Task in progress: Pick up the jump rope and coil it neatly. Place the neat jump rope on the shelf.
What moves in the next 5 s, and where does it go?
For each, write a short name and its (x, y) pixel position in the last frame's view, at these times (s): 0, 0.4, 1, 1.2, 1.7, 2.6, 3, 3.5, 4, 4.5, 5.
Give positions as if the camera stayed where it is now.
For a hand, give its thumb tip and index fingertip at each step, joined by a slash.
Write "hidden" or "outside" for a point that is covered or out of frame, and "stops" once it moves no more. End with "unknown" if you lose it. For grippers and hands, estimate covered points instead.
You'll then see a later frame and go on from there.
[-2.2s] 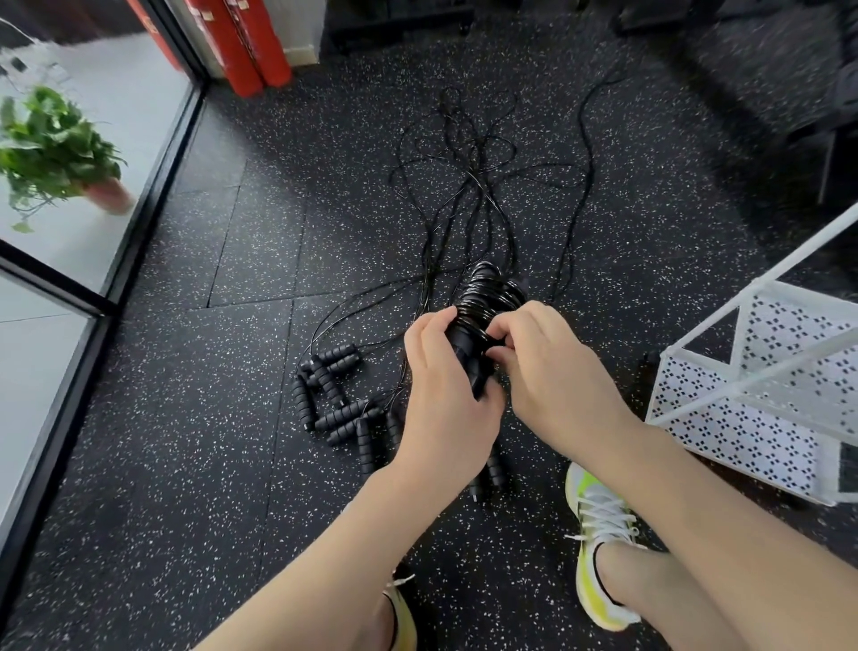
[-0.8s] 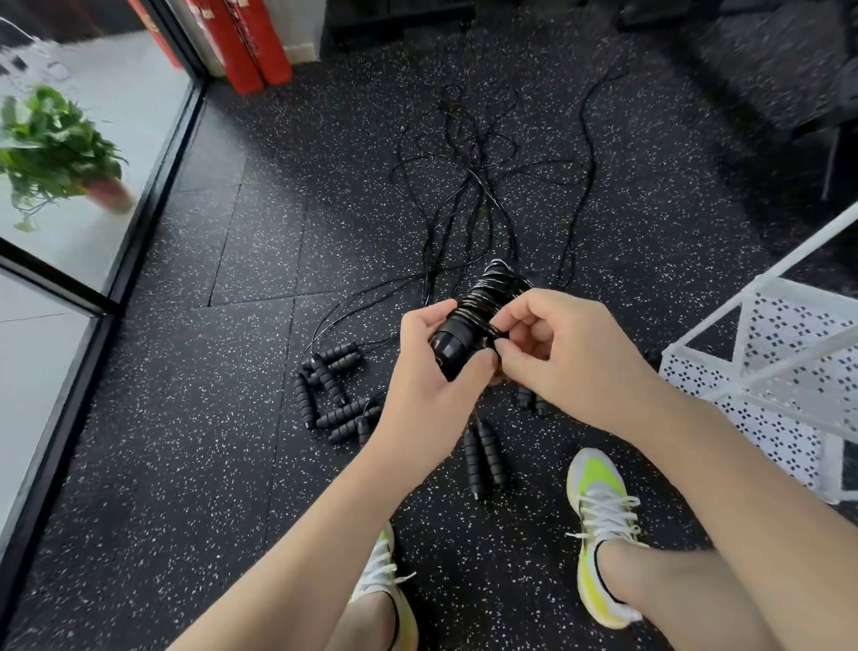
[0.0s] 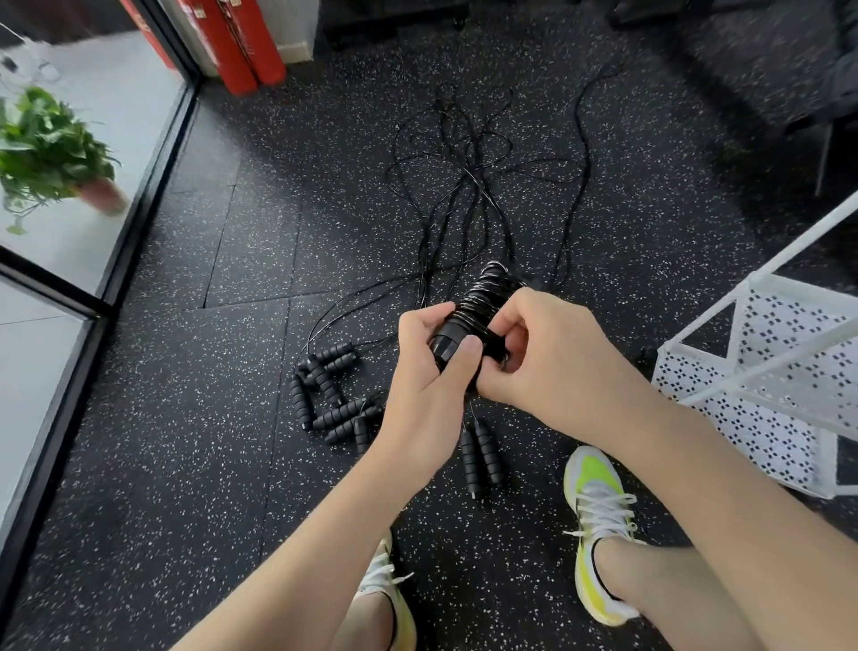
black jump rope with foam handles: (477, 315) (474, 307) (469, 305) (463, 305) (451, 309) (466, 302) (461, 299) (463, 300) (473, 305) (511, 263) outside
left hand: (474, 341)/(461, 309) (469, 336)/(455, 303) (468, 333)/(455, 300) (461, 328)/(446, 299) (445, 328)/(429, 301) (460, 333)/(447, 300) (458, 327)/(443, 294) (455, 329)/(445, 291) (455, 325)/(449, 290) (493, 295)/(470, 263) outside/(838, 189)
right hand: (476, 361)/(493, 342) (481, 347)/(495, 323) (487, 338)/(494, 320) (490, 334)/(472, 301) (473, 349)/(455, 313) (484, 350)/(478, 323) (482, 345)/(472, 319) (477, 344)/(475, 321) (503, 321)/(495, 322) (558, 275)/(556, 257) outside

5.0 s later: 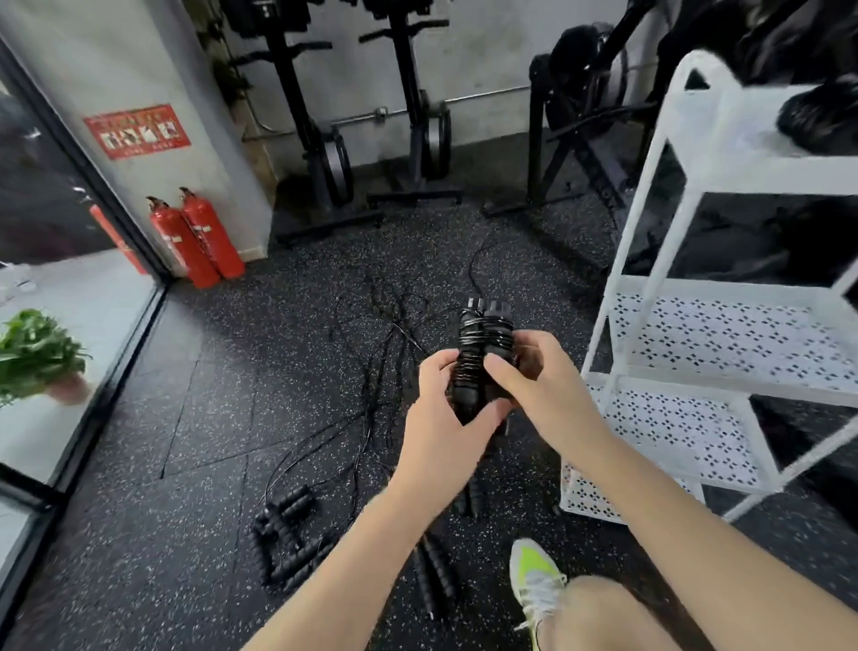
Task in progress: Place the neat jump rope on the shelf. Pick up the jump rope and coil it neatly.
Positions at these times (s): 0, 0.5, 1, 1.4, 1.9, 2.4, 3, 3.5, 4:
black jump rope with foam handles: (483, 354) (815, 183) outside (833, 92) (827, 106) (818, 128) hidden hidden hidden
left hand: (503, 402)/(465, 354) outside/(763, 192) outside/(826, 59) (791, 122)/(794, 132) (832, 114)/(814, 90) (481, 370)/(473, 332) (369, 508)/(370, 495) (400, 543)/(395, 544) (419, 570)/(412, 573)
right hand: (488, 357)/(504, 334) (794, 178)/(789, 169) outside (854, 117)/(812, 104) outside/(826, 85) (489, 357)/(479, 363) (424, 524)/(420, 527) (436, 564)/(432, 571) (436, 575)/(444, 558)

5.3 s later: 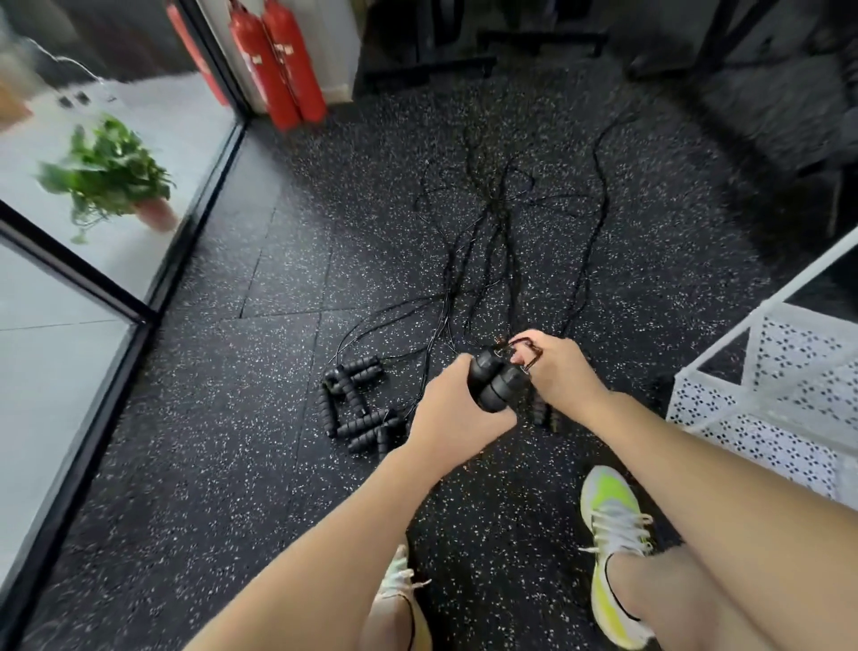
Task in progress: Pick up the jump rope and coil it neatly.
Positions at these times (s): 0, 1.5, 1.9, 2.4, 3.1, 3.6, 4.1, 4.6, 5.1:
black jump rope with foam handles: (497, 380) (479, 310) (457, 324) (469, 328) (496, 355) (496, 358) (454, 305) (418, 291) (472, 301)
left hand: (508, 408)/(482, 390) (512, 339)/(503, 319) (485, 303)/(476, 292) (499, 322)/(503, 309) (520, 354)/(553, 321) (526, 366)/(532, 353) (463, 263)/(479, 267) (438, 271)/(423, 246) (503, 288)/(489, 258)
right hand: (533, 354)/(513, 354) (521, 305)/(505, 287) (497, 377)/(491, 372) (517, 314)/(521, 322) (591, 238)/(595, 231) (537, 283)/(532, 288) (501, 294)/(515, 347) (498, 305)/(513, 363) (527, 276)/(489, 315)

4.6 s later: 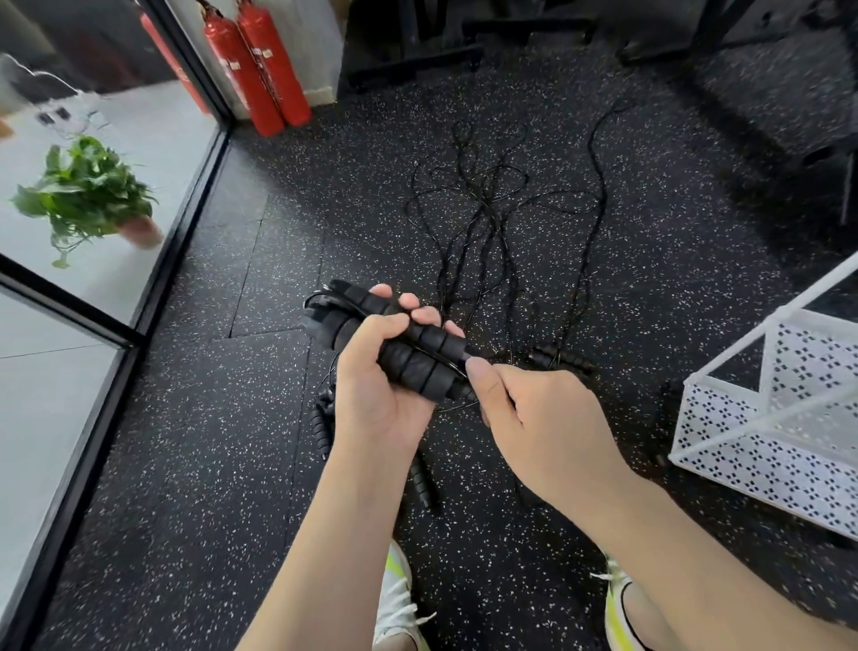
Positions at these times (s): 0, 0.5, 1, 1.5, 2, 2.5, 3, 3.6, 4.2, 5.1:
black jump rope with foam handles: (393, 344) (455, 351) (484, 349) (502, 398) (492, 389) (463, 353) (466, 392) (500, 428) (455, 367) (505, 421)
left hand: (415, 317)/(398, 289) (490, 337)/(473, 303) (523, 333)/(497, 299) (486, 421)/(489, 379) (485, 411)/(484, 378) (459, 373)/(444, 361) (449, 410)/(449, 378) (471, 432)/(497, 395) (435, 380)/(436, 350) (472, 425)/(493, 386)
right hand: (484, 358)/(505, 419) (518, 317)/(477, 362) (545, 311)/(555, 369) (518, 331)/(556, 384) (552, 357)/(555, 399) (513, 363)/(494, 340) (491, 410)/(496, 414) (544, 377)/(536, 371) (488, 394)/(491, 433) (524, 390)/(533, 376)

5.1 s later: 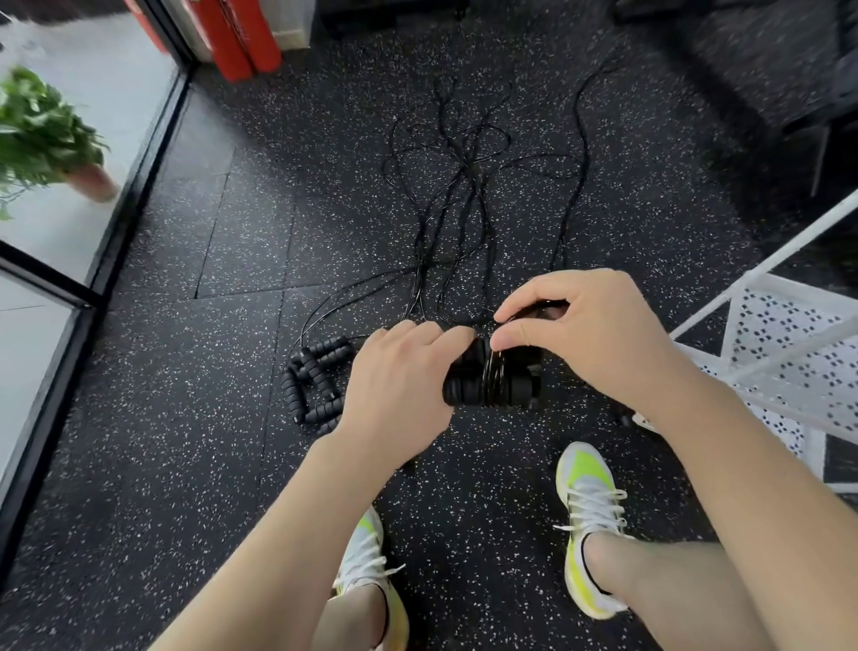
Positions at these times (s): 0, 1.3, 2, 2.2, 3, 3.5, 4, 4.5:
black jump rope with foam handles: (472, 372) (418, 336) (489, 384) (489, 369) (417, 325) (471, 371) (508, 389) (450, 314)
left hand: (439, 379)/(461, 339) (401, 357)/(397, 320) (464, 379)/(485, 343) (465, 375)/(484, 327) (405, 339)/(390, 321) (456, 381)/(456, 346) (486, 391)/(491, 356) (439, 337)/(428, 294)
right hand: (491, 338)/(500, 324) (445, 392)/(441, 390) (507, 336)/(503, 326) (515, 319)/(502, 316) (439, 381)/(452, 402) (476, 357)/(488, 344) (520, 340)/(512, 337) (463, 349)/(457, 368)

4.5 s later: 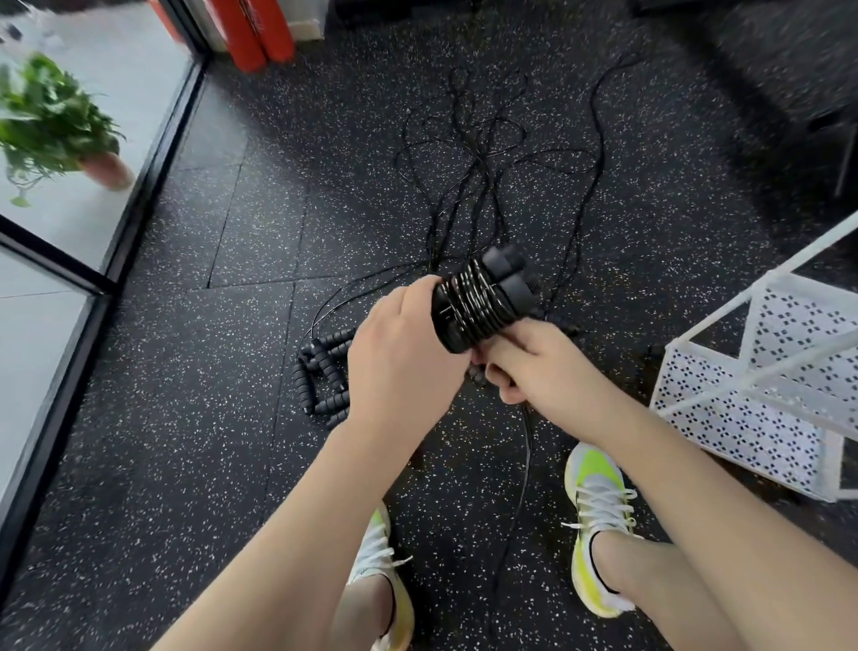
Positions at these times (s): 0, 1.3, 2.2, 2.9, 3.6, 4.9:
black jump rope with foam handles: (469, 306) (467, 324) (521, 378) (476, 284) (473, 300) (553, 358)
left hand: (458, 329)/(447, 285) (446, 369)/(449, 304) (474, 396)/(510, 333) (493, 353)/(461, 272) (483, 361)/(460, 302) (510, 425)/(522, 321)
right hand: (481, 342)/(475, 361) (478, 362)/(469, 342) (534, 324)/(530, 328) (489, 335)/(487, 362) (497, 350)/(488, 344) (555, 322)/(537, 322)

